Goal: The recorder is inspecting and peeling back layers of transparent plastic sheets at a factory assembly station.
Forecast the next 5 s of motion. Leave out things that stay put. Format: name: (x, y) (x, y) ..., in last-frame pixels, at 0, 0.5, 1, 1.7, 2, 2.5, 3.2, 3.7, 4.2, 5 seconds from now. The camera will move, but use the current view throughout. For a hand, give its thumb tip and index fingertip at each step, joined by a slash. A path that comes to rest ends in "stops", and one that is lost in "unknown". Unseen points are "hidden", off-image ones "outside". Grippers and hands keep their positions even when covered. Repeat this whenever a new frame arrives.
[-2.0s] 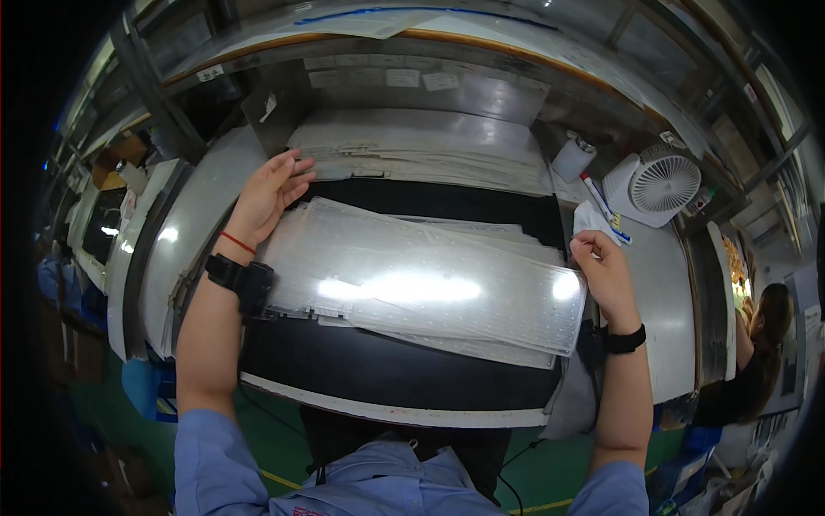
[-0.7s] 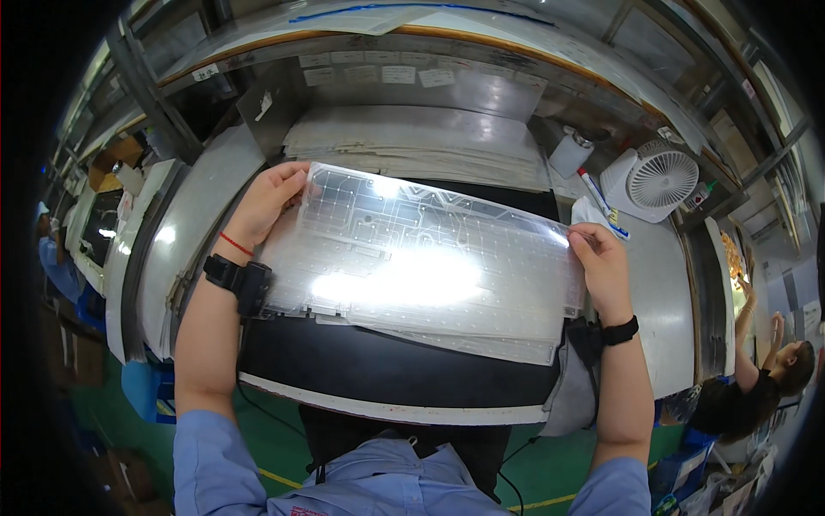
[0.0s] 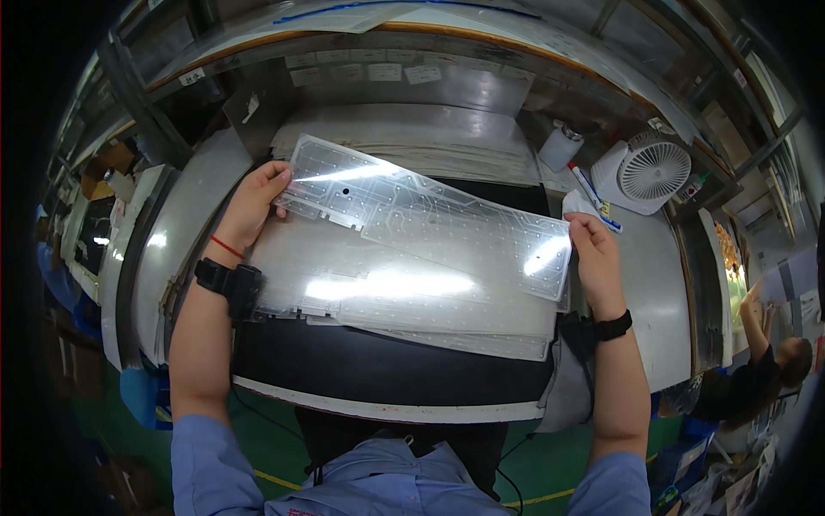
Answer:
transparent circuit sheet: (428, 219) (403, 133) (403, 133) (403, 133) (403, 133) (403, 133) hidden hidden hidden hidden
transparent circuit sheet: (412, 281) (412, 281) (423, 252) (429, 226) (428, 215) (427, 207) (403, 132) stops
transparent circuit sheet: hidden hidden hidden hidden hidden (408, 272) (408, 272) (408, 270) (418, 255) (423, 253)
left hand: (288, 171)/(297, 174) (270, 160)/(279, 151) (274, 161)/(289, 158) (289, 174)/(305, 173) (294, 179)/(302, 182) (286, 168)/(296, 173) (265, 155)/(277, 150) (271, 162)/(282, 155) (281, 166)/(292, 162) (278, 163)/(293, 163)
right hand: (572, 223)/(563, 219) (569, 228)/(562, 226) (568, 227)/(562, 228) (579, 220)/(570, 220) (579, 219)/(571, 212) (577, 222)/(573, 205) (556, 234)/(552, 224) (540, 258)/(536, 238) (553, 247)/(547, 233) (561, 234)/(556, 227)

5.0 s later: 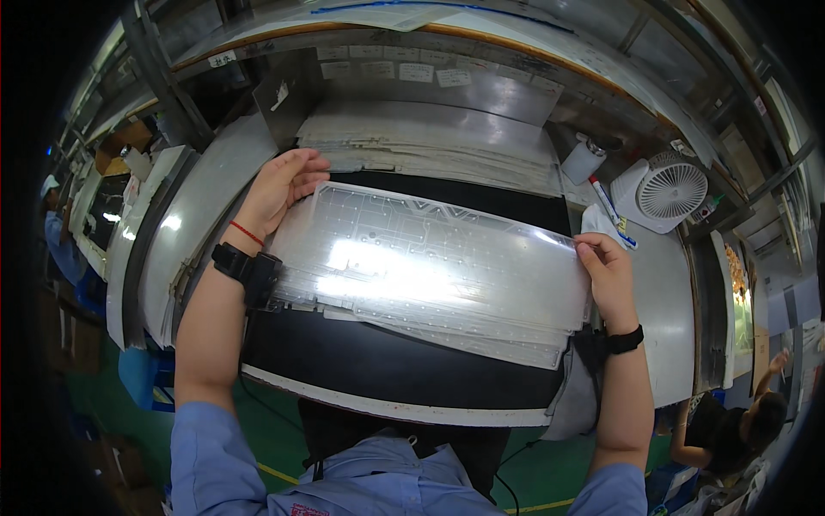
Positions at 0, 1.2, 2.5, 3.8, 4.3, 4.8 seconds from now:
transparent circuit sheet: (443, 255) (435, 224) (453, 220) (450, 179) (431, 133) (431, 133)
left hand: (305, 153)/(320, 155) (308, 162)/(316, 154) (317, 171)/(330, 158) (306, 159)/(316, 159) stops
right hand: (581, 247)/(576, 239) (597, 240)/(597, 231) (604, 241)/(597, 225) (589, 239)/(586, 229) (570, 254)/(572, 237) (566, 258)/(565, 244)

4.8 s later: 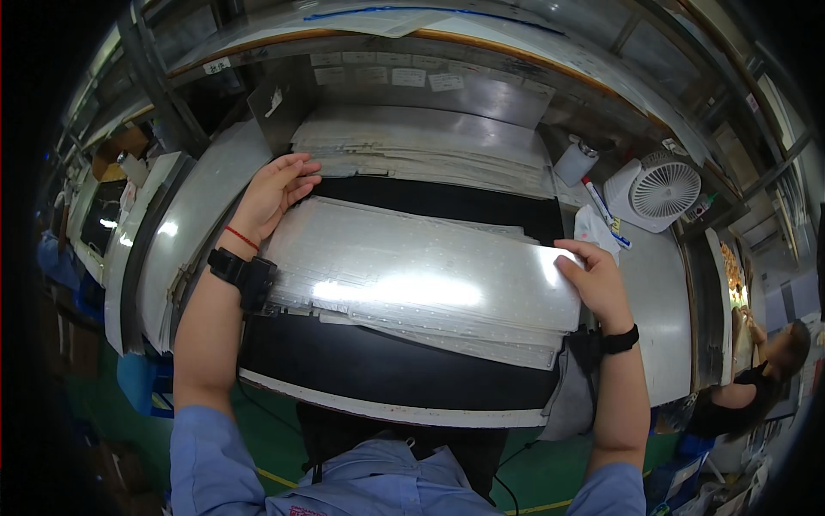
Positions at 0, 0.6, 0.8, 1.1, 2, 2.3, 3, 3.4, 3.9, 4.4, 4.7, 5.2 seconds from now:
transparent circuit sheet: (428, 268) (434, 264) (436, 263) (444, 242) (449, 194) (446, 183) (449, 218) stops
left hand: (299, 161)/(310, 157) (304, 164)/(314, 160) (303, 163)/(313, 159) (309, 169)/(324, 174) (309, 166)/(319, 171) (307, 167)/(314, 167) (310, 177)/(321, 161) stops
right hand: (561, 260)/(559, 246) (578, 249)/(577, 232) (580, 245)/(579, 235) (589, 239)/(588, 231) (589, 237)/(581, 233) (593, 239)/(590, 232) (599, 246)/(593, 236) (600, 245)/(594, 236) (599, 246)/(593, 236) (600, 246)/(594, 235) (598, 241)/(596, 229) (597, 244)/(595, 225)

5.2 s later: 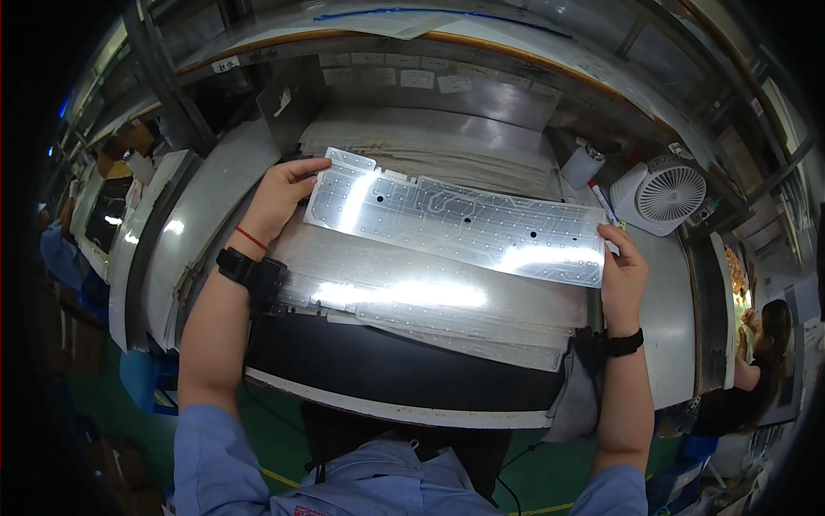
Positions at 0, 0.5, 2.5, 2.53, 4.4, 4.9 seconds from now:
transparent circuit sheet: (455, 222) (459, 193) (441, 133) (441, 133) hidden hidden
transparent circuit sheet: hidden (433, 276) (455, 221) (455, 221) (436, 136) (436, 136)
left hand: (317, 180)/(330, 162) (316, 166)/(323, 165) (330, 181)/(337, 183) (329, 180)/(336, 182) (323, 174)/(334, 178) (320, 169)/(329, 174)
right hand: (603, 247)/(601, 227) (607, 238)/(602, 246) (599, 238)/(592, 231) stops

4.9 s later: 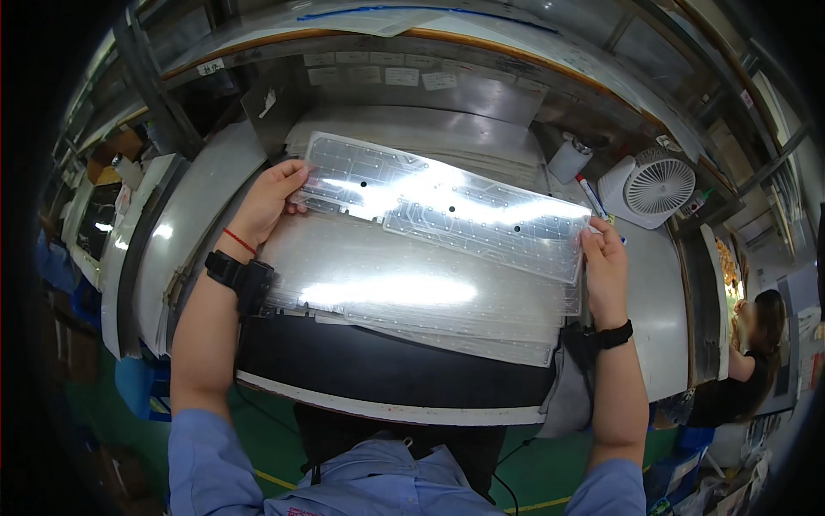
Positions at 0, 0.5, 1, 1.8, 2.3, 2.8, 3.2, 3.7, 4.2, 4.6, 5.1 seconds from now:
transparent circuit sheet: (442, 206) (440, 194) (448, 205) (446, 195) (420, 140) (420, 135) (420, 135) (420, 135) hidden hidden hidden
transparent circuit sheet: hidden hidden hidden hidden (423, 273) (428, 272) (428, 256) (435, 214) (444, 182) (446, 211) (439, 211)
left hand: (306, 169)/(315, 174) (302, 169)/(308, 167) (307, 179)/(316, 163) (305, 169)/(312, 172) (285, 158)/(297, 152) (290, 160)/(303, 156) (298, 161)/(313, 164) (308, 171)/(316, 175) (303, 166)/(308, 167) stops
right hand: (585, 234)/(585, 220) (587, 238)/(588, 229) (595, 240)/(592, 234) (599, 231)/(590, 228) (580, 235)/(573, 228) (563, 249)/(561, 241) (570, 243)/(565, 237) (584, 232)/(577, 227) (588, 235)/(584, 231) (596, 242)/(590, 235) (596, 234)/(592, 227)

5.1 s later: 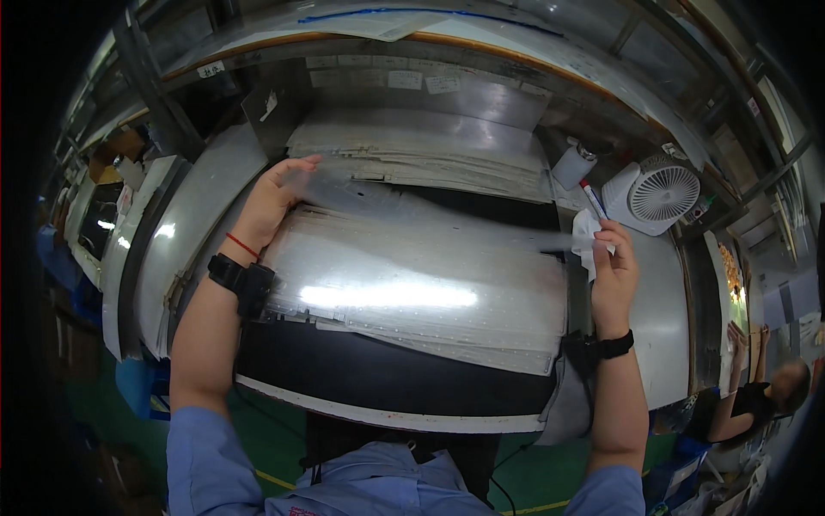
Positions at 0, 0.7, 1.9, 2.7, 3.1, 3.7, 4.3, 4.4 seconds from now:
transparent circuit sheet: (441, 217) (427, 144) (427, 144) hidden hidden hidden hidden hidden
transparent circuit sheet: (418, 281) (418, 281) (442, 229) (420, 138) stops
transparent circuit sheet: hidden hidden (422, 286) (422, 286) (415, 278) (427, 273) (441, 224) (434, 218)
left hand: (305, 172)/(312, 168) (289, 160)/(300, 154) (306, 171)/(316, 174) (286, 157)/(300, 154) (288, 158)/(302, 155) (295, 161)/(313, 163) (312, 176)/(323, 179) (304, 170)/(315, 174)
right hand: (599, 242)/(595, 235) (576, 246)/(571, 238) (599, 236)/(583, 228) (547, 276)/(549, 251) (539, 298)/(543, 263) (571, 252)/(565, 247) (585, 244)/(580, 232) (576, 249)/(576, 229)

